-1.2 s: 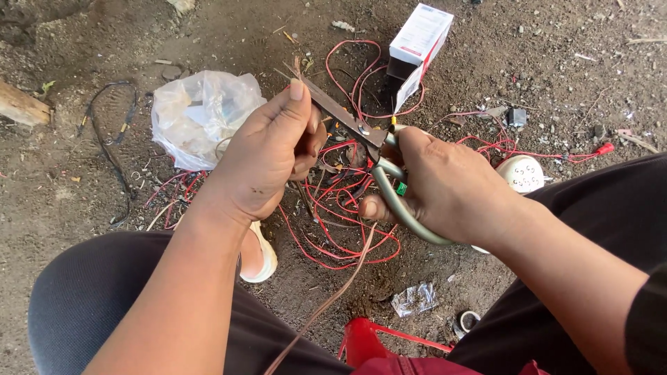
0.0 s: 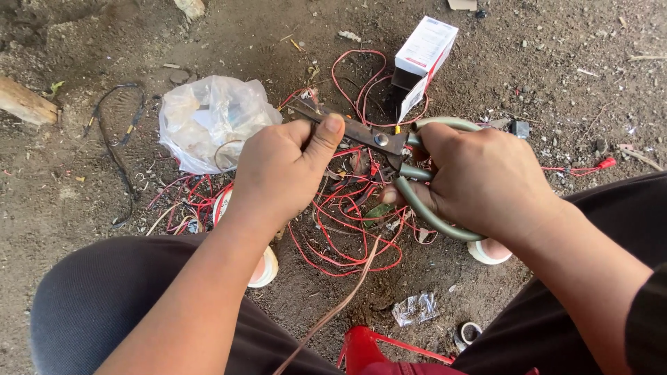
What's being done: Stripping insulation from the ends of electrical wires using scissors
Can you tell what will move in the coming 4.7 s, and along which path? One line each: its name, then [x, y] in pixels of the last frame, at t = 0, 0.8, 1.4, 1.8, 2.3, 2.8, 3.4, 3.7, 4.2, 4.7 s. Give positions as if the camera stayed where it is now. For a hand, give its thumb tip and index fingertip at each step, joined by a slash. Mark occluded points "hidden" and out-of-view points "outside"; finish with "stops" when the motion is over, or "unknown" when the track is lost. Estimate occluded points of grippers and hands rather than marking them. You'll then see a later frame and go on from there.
scissors with gray-green handles: [396, 150] [392, 159] [384, 172] [386, 171] [387, 161] [377, 170] [378, 166] [404, 144] [383, 149] [372, 170]
left hand: [338, 123]/[309, 173] [306, 107]/[319, 140] [302, 120]/[303, 152] [300, 122]/[303, 154] [336, 119]/[299, 171] [327, 108]/[305, 161] [333, 115]/[283, 171] [344, 122]/[287, 172] [292, 96]/[317, 113] [287, 106]/[308, 125]
right hand: [378, 195]/[445, 168] [384, 179]/[384, 199] [381, 200]/[386, 214] [368, 202]/[408, 195] [369, 193]/[423, 186] [364, 193]/[378, 210] [380, 193]/[408, 189] [381, 154]/[388, 170] [360, 194]/[388, 184] [352, 210]/[392, 197]

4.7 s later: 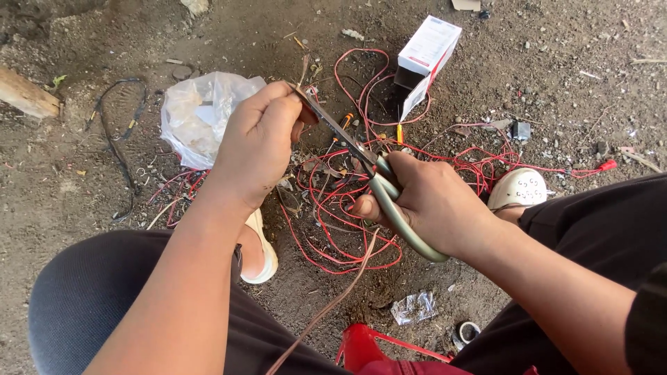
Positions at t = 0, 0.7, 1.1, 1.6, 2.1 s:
left hand: [291, 103]/[311, 122] [293, 105]/[311, 133] [317, 106]/[296, 147] [320, 107]/[290, 152] [309, 88]/[320, 120]
right hand: [353, 208]/[393, 195] [358, 198]/[391, 197] [366, 198]/[385, 196] [365, 192]/[394, 198] [391, 211]/[418, 191]

